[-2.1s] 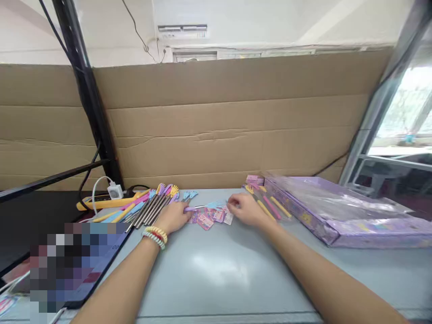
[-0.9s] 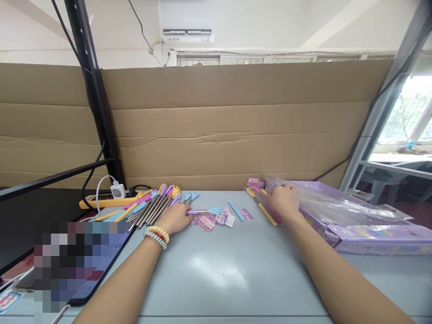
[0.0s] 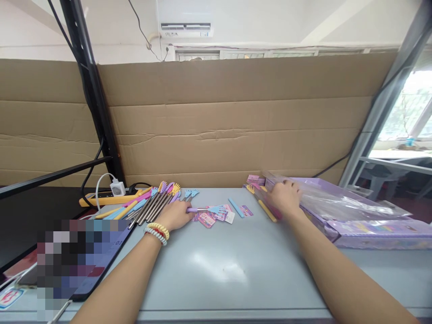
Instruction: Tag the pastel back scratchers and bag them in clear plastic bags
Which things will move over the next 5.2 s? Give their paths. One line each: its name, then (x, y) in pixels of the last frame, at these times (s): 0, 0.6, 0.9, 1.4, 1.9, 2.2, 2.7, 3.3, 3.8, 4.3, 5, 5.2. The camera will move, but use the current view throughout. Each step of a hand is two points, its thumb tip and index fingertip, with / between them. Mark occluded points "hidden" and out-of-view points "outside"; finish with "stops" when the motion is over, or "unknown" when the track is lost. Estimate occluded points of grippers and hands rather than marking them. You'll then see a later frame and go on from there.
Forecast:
back scratcher with purple handle and blue claw: (200, 209) (200, 209) (200, 209) (200, 210) (200, 208) (188, 195) (198, 193) (210, 208) (206, 206) (206, 201) (199, 194) (205, 199)
clear plastic bag: hidden (298, 191) (298, 191) (297, 190) (265, 174) (214, 187) (214, 205) (218, 206) (217, 205) (217, 203) (217, 198) (219, 206)
left hand: (193, 213)/(190, 215) (193, 213)/(190, 215) (193, 213)/(190, 216) (192, 213)/(189, 216) (194, 211)/(189, 215) (185, 200)/(181, 204) (198, 199)/(195, 205) (212, 216)/(202, 223) (213, 218)/(206, 227) (212, 222)/(207, 222) (215, 206)/(199, 209) (219, 212)/(203, 215)
right hand: (269, 190)/(275, 190) (281, 187)/(285, 177) (281, 187)/(289, 181) (277, 184)/(277, 189) (240, 188)/(234, 181) (207, 227)/(199, 223) (210, 224)/(205, 213) (220, 223)/(216, 216) (221, 223)/(216, 218) (220, 220)/(217, 214) (221, 198)/(214, 208) (221, 205)/(223, 205)

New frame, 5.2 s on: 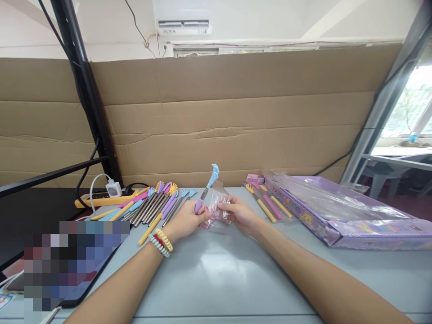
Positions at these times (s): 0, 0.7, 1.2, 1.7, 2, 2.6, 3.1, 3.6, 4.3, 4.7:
back scratcher with purple handle and blue claw: (202, 200) (207, 203) (205, 202) (208, 208) (206, 204) (207, 211) (209, 213) stops
clear plastic bag: (217, 206) (219, 208) (219, 205) (219, 212) (228, 200) (238, 186) (237, 190) (232, 192) stops
left hand: (216, 213)/(200, 216) (212, 214)/(202, 219) (211, 209)/(200, 217) (212, 217)/(203, 224) (210, 208)/(199, 219) (208, 209)/(198, 224) (211, 207)/(208, 226) stops
right hand: (219, 206)/(221, 206) (218, 226)/(211, 208) (214, 208)/(219, 216) (217, 213)/(217, 206) (226, 198)/(228, 199) (232, 186)/(233, 192) (237, 187)/(232, 187) (239, 183)/(225, 182) (237, 183)/(222, 188) (233, 184)/(220, 186)

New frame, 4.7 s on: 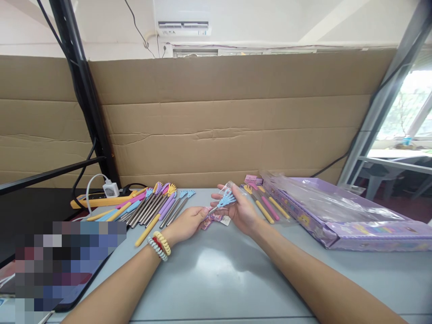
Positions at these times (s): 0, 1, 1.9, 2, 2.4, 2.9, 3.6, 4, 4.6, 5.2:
back scratcher with purple handle and blue claw: (209, 212) (212, 209) (222, 203) (225, 201) (232, 196) (233, 194) (229, 194) (229, 193) (230, 191) (224, 186)
clear plastic bag: (228, 195) (227, 196) (245, 185) (248, 185) (256, 178) (256, 171) (237, 174) (234, 179) (233, 185) (225, 182)
left hand: (211, 207)/(208, 227) (211, 207)/(208, 225) (212, 219)/(211, 210) (210, 217)/(209, 210) (208, 218)/(205, 224) (208, 220)/(207, 224) (215, 230)/(204, 227) (214, 226)/(202, 226) (211, 220)/(202, 223) (214, 221)/(210, 223)
right hand: (231, 185)/(218, 187) (218, 196)/(212, 200) (218, 197)/(209, 202) (222, 194)/(213, 199) (229, 188)/(222, 194) (217, 199)/(211, 203) (210, 211)/(209, 223) (211, 210)/(210, 222) (210, 211)/(211, 225) (208, 217)/(211, 228)

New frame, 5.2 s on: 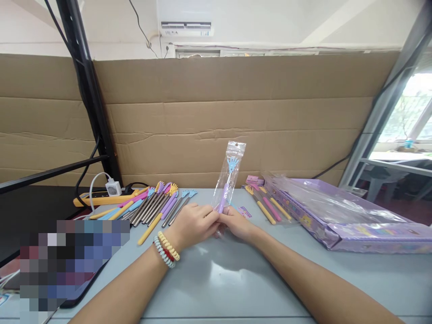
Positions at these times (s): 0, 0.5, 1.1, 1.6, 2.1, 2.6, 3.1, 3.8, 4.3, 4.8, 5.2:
back scratcher with purple handle and blue claw: (227, 186) (226, 185) (228, 187) (224, 186) (219, 187) (202, 181) (196, 178) (210, 185) stops
clear plastic bag: (227, 182) (227, 183) (229, 183) (225, 182) (219, 181) (201, 177) (193, 172) (209, 178) stops
left hand: (217, 220)/(212, 223) (216, 218)/(213, 222) (216, 220)/(215, 218) (215, 212)/(211, 198) (219, 217)/(216, 218) (210, 204)/(206, 209) (207, 200)/(202, 205) (214, 208)/(212, 214) (218, 216)/(214, 214) stops
right hand: (210, 216)/(214, 228) (211, 219)/(214, 229) (210, 217)/(214, 229) (209, 220)/(209, 230) (208, 228)/(211, 236) (210, 235)/(204, 216) (210, 218)/(207, 222) (212, 218)/(215, 224) (215, 218)/(219, 226) stops

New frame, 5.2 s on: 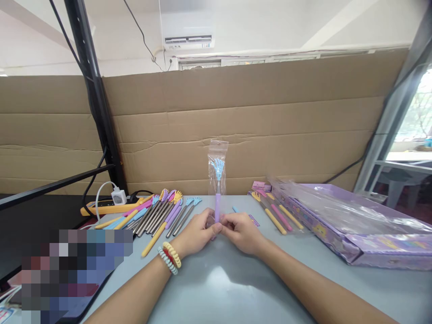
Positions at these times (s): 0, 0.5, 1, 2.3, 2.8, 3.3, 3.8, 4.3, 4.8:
back scratcher with purple handle and blue claw: (218, 193) (219, 191) (226, 198) (238, 209) (238, 209) (219, 190) (224, 195) (224, 199) (217, 202)
clear plastic bag: (218, 184) (218, 183) (229, 191) (247, 210) (251, 210) (228, 181) (233, 186) (233, 191) (223, 197)
small pink tag: hidden hidden hidden hidden hidden (226, 223) (226, 220) (224, 221) (241, 209)
left hand: (223, 225)/(220, 226) (220, 219)/(222, 220) (221, 217)/(217, 230) (201, 208)/(207, 207) (204, 212)/(211, 203) (205, 204)/(206, 213) (209, 207)/(210, 211) (211, 210)/(208, 219) (204, 211)/(201, 220)
right hand: (219, 227)/(227, 236) (218, 226)/(221, 215) (217, 228)/(223, 240) (238, 208)/(228, 220) (235, 209)/(228, 220) (230, 219)/(229, 217) (223, 223)/(230, 224) (225, 226)/(221, 218) (242, 212)/(250, 214)

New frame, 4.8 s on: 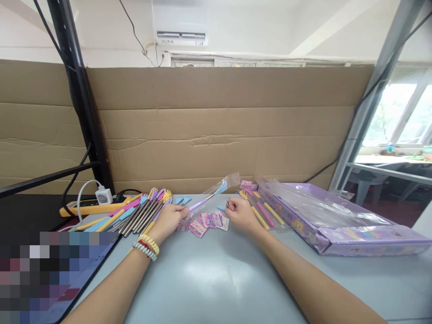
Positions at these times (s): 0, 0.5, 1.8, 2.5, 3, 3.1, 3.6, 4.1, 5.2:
back scratcher with purple handle and blue claw: (205, 200) (203, 205) (207, 210) (205, 208) (206, 210) (205, 211) (206, 213) stops
clear plastic bag: (211, 195) (206, 202) (210, 208) (209, 206) (208, 209) stops
small pink tag: (228, 206) (235, 193) (240, 194) (244, 193) (241, 193) (240, 194) (241, 199) stops
left hand: (192, 209)/(190, 218) (191, 213)/(186, 221) (195, 217)/(191, 225) (191, 214)/(186, 223) (192, 216)/(189, 225) (193, 216)/(188, 226) (192, 218)/(189, 227) stops
right hand: (229, 210)/(236, 211) (236, 200)/(231, 201) (241, 201)/(244, 204) (242, 198)/(243, 194) (237, 197)/(239, 194) (238, 194)/(238, 197) (244, 199)/(243, 197) (244, 201)/(241, 197) (239, 202)/(236, 197)

